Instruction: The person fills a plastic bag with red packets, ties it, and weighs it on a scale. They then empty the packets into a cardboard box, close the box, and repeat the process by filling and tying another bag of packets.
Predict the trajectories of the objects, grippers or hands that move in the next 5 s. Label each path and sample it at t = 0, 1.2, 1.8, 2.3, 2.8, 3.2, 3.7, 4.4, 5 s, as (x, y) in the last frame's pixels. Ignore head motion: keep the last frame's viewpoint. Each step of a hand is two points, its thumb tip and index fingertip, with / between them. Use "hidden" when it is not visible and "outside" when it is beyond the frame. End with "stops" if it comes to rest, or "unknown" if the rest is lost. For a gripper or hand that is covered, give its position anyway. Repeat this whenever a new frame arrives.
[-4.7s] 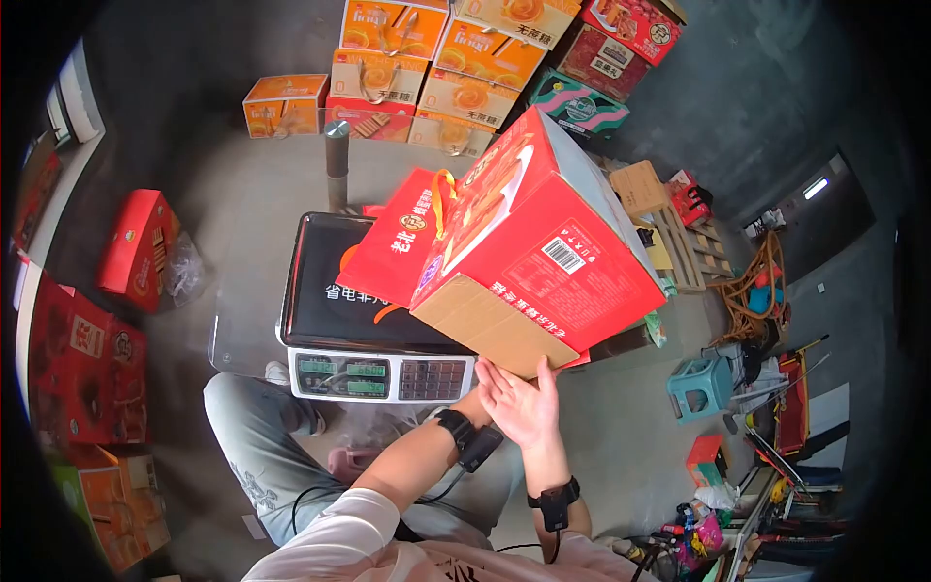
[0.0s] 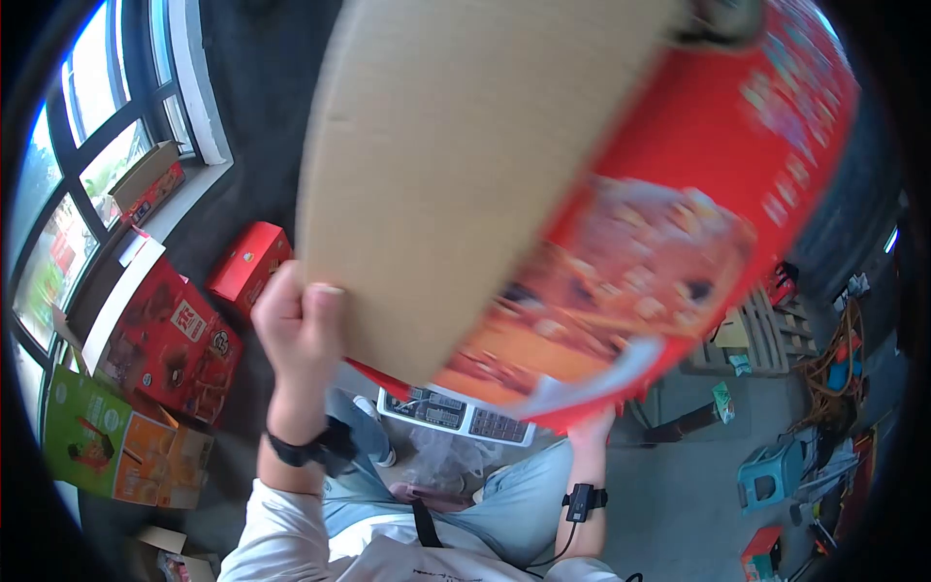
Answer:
red cardboard box: (553, 204) (307, 385) (307, 393) (336, 375) stops
clear plastic bag: hidden hidden hidden hidden hidden hidden hidden (539, 313) (466, 339)
left hand: (326, 279)/(332, 282) (285, 453)/(276, 462) (299, 474)/(293, 475) (277, 420)/(278, 427) (341, 374)/(340, 368) (409, 376)/(399, 333) (399, 393)/(397, 354) (400, 383)/(397, 351) (446, 373)/(437, 350)
right hand: (613, 389)/(593, 380) (575, 382)/(571, 384) (573, 390)/(570, 391) (550, 418)/(560, 410) (549, 415)/(554, 410) (542, 415)/(545, 413) (550, 400)/(551, 401) (553, 357)/(566, 349) (518, 337)/(514, 340)

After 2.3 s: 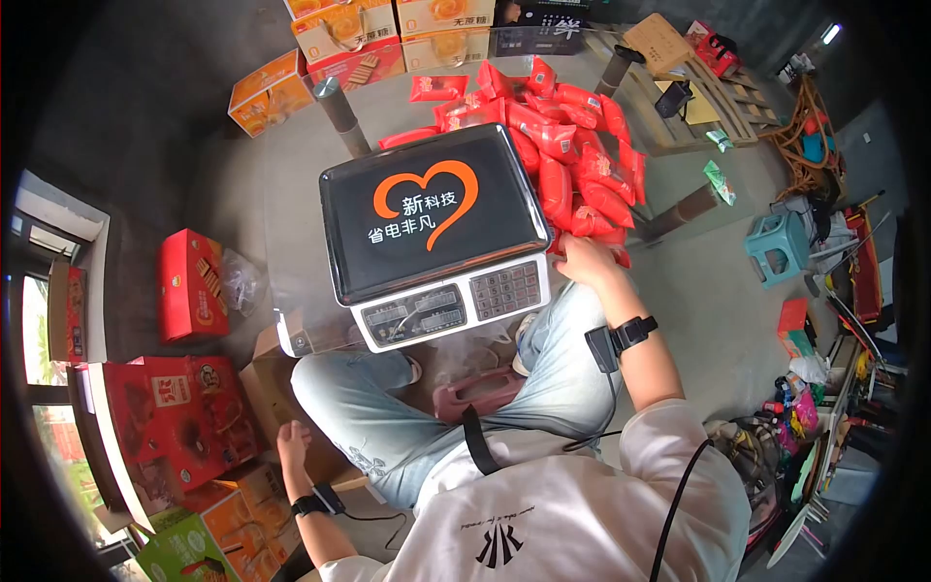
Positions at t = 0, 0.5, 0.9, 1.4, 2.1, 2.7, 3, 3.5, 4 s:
clear plastic bag: hidden hidden hidden hidden (506, 155) (418, 229) (427, 244) (378, 294) (356, 363)
left hand: (295, 421)/(300, 425) (308, 355)/(303, 347) (379, 304)/(338, 264) (380, 329)/(351, 289) (374, 319)/(348, 286) (417, 282)/(391, 259) (418, 302)/(405, 288) (369, 361)/(377, 366) (357, 408)/(363, 405)
right hand: (557, 262)/(562, 247) (553, 258)/(554, 250) (545, 262)/(547, 256) (550, 244)/(551, 244) (559, 212)/(575, 195) (482, 194)/(479, 199) (459, 217)/(454, 191) (453, 246)/(462, 209) (410, 395)/(422, 333)

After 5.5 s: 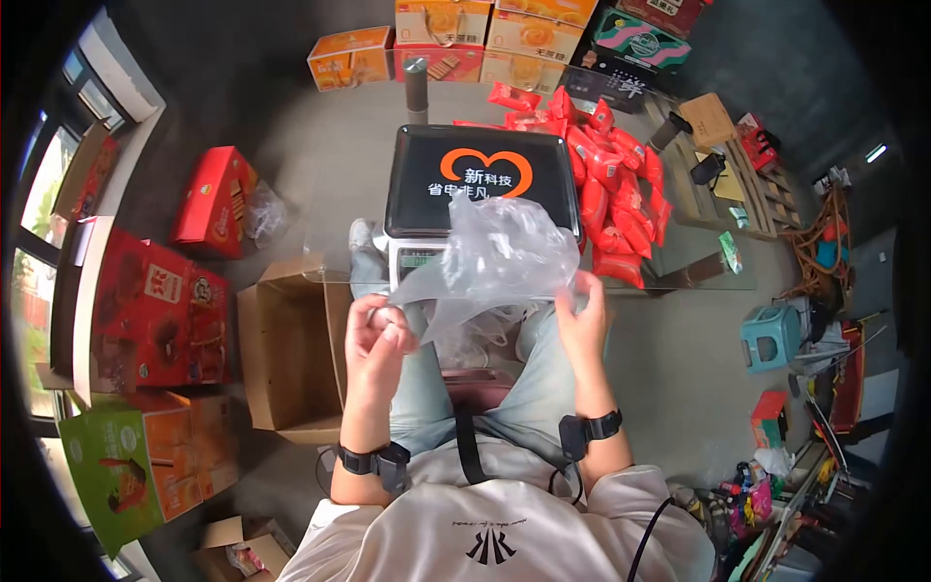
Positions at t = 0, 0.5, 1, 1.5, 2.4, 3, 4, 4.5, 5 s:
clear plastic bag: (502, 259) (509, 311) (481, 234) (511, 168) (471, 220) (477, 221) (439, 213) (448, 207) (458, 197)
red snack packet: (618, 268) (618, 268) (618, 268) (618, 268) (604, 270) (495, 324) (525, 252) (556, 215) (509, 197)
left hand: (396, 330)/(382, 296) (350, 387)/(345, 377) (312, 316)/(319, 296) (423, 288)/(421, 275) (439, 290)/(444, 273) (442, 302)/(449, 276) (440, 319)/(434, 268) (468, 325)/(444, 267) (473, 322)/(439, 250)
right hand: (564, 291)/(587, 274) (678, 340)/(667, 327) (669, 320)/(665, 284) (610, 265)/(630, 235) (596, 281)/(620, 272) (503, 348)/(497, 277) (532, 254)/(518, 226) (574, 208)/(571, 200) (486, 219)/(545, 169)

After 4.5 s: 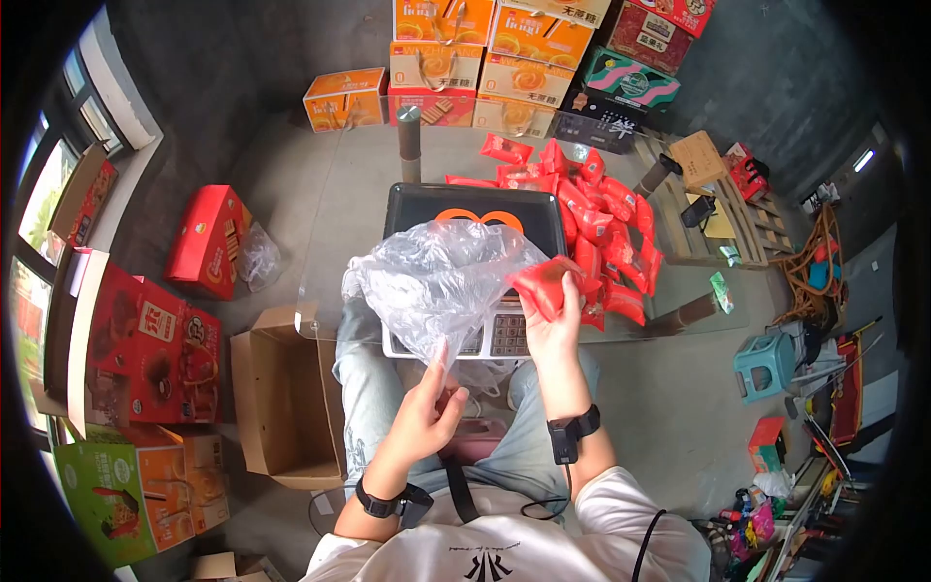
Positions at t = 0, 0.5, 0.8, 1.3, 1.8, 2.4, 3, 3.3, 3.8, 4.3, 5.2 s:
clear plastic bag: (441, 279) (450, 274) (462, 278) (480, 275) (482, 259) (487, 240) (470, 247) stops
red snack packet: (547, 285) (501, 274) (491, 272) (491, 272) (491, 272) (491, 272) (491, 272) hidden hidden hidden hidden
red snack packet: (592, 311) (592, 311) (592, 311) (592, 311) (592, 311) (619, 302) (608, 312) (511, 300) hidden hidden hidden
red snack packet: (624, 303) (624, 303) (624, 303) (624, 303) (624, 303) (624, 303) (624, 303) (624, 303) (624, 303) (629, 298) (595, 328)
left hand: (460, 396)/(437, 341) (465, 399)/(432, 328) (456, 392)/(414, 326) (468, 362)/(468, 342) (491, 333)/(491, 305) (457, 303)/(464, 303) (454, 345)/(451, 318) (469, 360)/(449, 315) (471, 367)/(455, 322) (460, 363)/(431, 314) (452, 362)/(439, 328)
right hand: (565, 278)/(562, 266) (478, 292)/(537, 244) (513, 308)/(551, 269) (585, 330)/(576, 334) (573, 319)/(599, 307) (604, 322)/(630, 316) (599, 355)/(634, 339) (529, 331)/(551, 307) (514, 324)/(521, 309) (617, 300)/(652, 290) (587, 337)/(605, 323)

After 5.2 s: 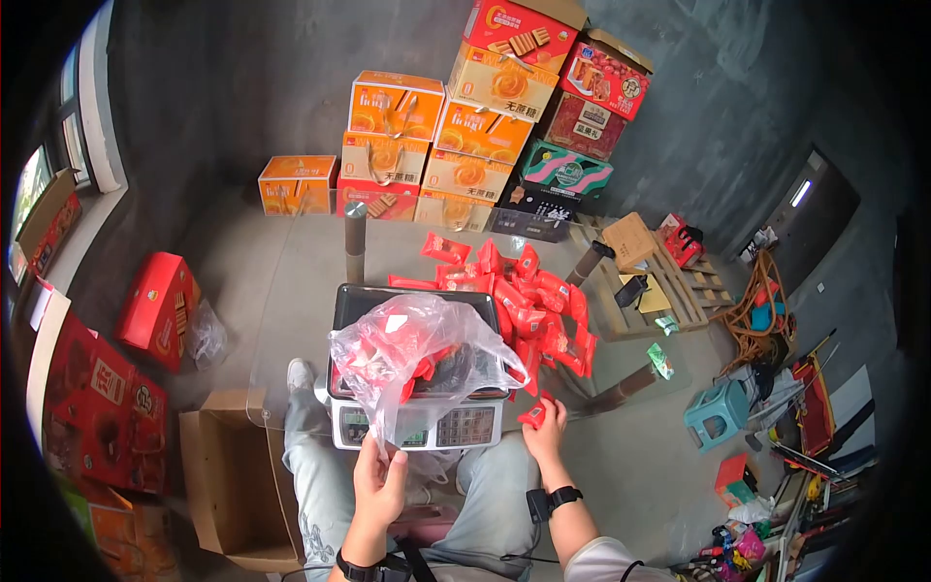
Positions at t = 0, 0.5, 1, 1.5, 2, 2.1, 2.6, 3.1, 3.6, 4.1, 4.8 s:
clear plastic bag: (415, 352) (412, 351) (406, 354) (410, 356) (420, 359) (423, 358) (432, 356) (434, 355) (429, 353) (421, 369) (409, 359)
red snack packet: (535, 413) (531, 429) (440, 389) (452, 360) hidden hidden hidden hidden hidden hidden hidden
red snack packet: hidden hidden hidden (527, 364) (527, 364) (527, 364) (528, 359) (543, 373) (548, 400) (521, 434) (415, 379)
left hand: (403, 453)/(389, 423) (409, 459)/(394, 428) (419, 471)/(406, 435) (419, 466)/(404, 426) (402, 452)/(377, 413) (402, 455)/(376, 414) (413, 455)/(389, 417) (414, 453)/(392, 417) (410, 455)/(404, 429) (393, 455)/(352, 410) (374, 440)/(321, 382)
right hand: (528, 422)/(544, 407) (519, 449)/(532, 437) (443, 415)/(436, 393) (445, 375)/(455, 352) (540, 372)/(549, 369) (538, 361)/(555, 354) (515, 368)/(537, 353) (532, 388)/(555, 370) (546, 409)/(567, 402) (514, 451)/(546, 423) (427, 381)/(430, 359)

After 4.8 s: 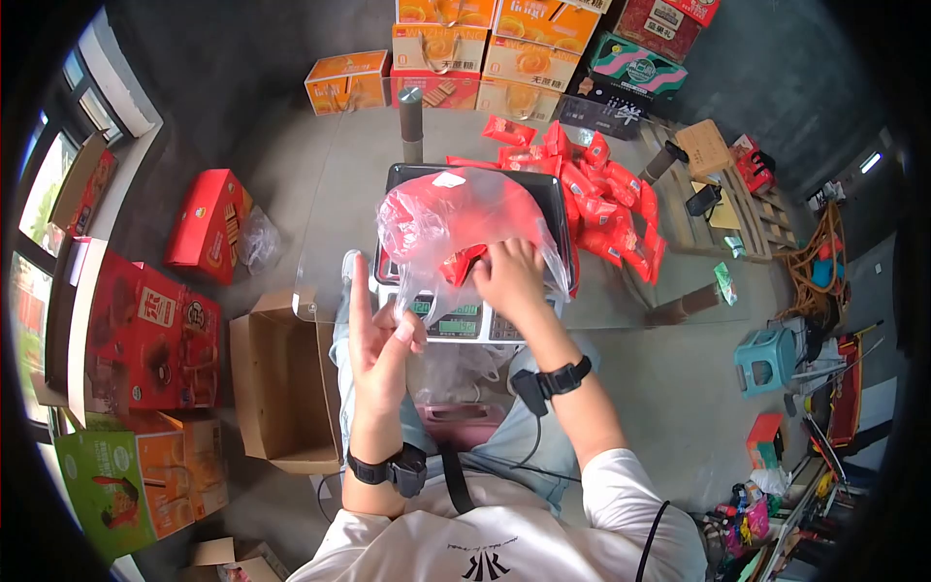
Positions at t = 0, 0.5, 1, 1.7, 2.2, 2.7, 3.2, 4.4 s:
clear plastic bag: (458, 233) (461, 229) (466, 229) (460, 243) (457, 248) (457, 251) (452, 257) (465, 285)
red snack packet: (573, 269) (573, 269) (575, 266) (579, 271) (570, 304) (503, 317) (484, 268) hidden
left hand: (411, 329)/(356, 263) (392, 325)/(363, 266) (424, 335)/(402, 306) (464, 366)/(460, 348) (480, 379)/(483, 368) (482, 396)/(486, 361) (488, 406)/(490, 362) (406, 389)/(403, 383)
right hand: (483, 266)/(487, 241) (500, 284)/(495, 273) (573, 274)/(581, 269) (574, 281)/(588, 280) (557, 329)/(591, 306) (489, 347)/(514, 305) (468, 291)/(497, 262) (548, 324)/(557, 320)

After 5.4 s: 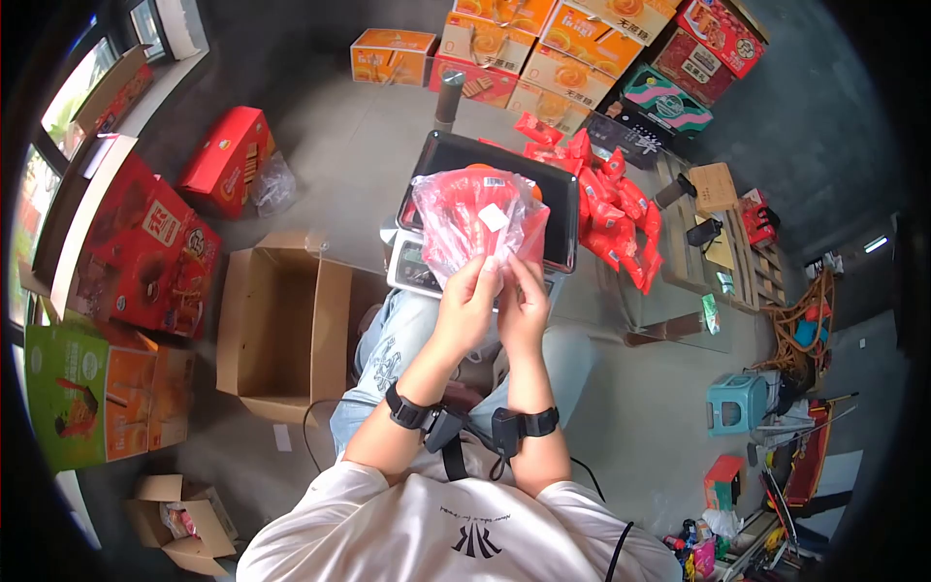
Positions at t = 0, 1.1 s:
left hand: (494, 266)/(496, 276) (470, 263)/(481, 268)
right hand: (505, 273)/(507, 257) (479, 291)/(487, 286)

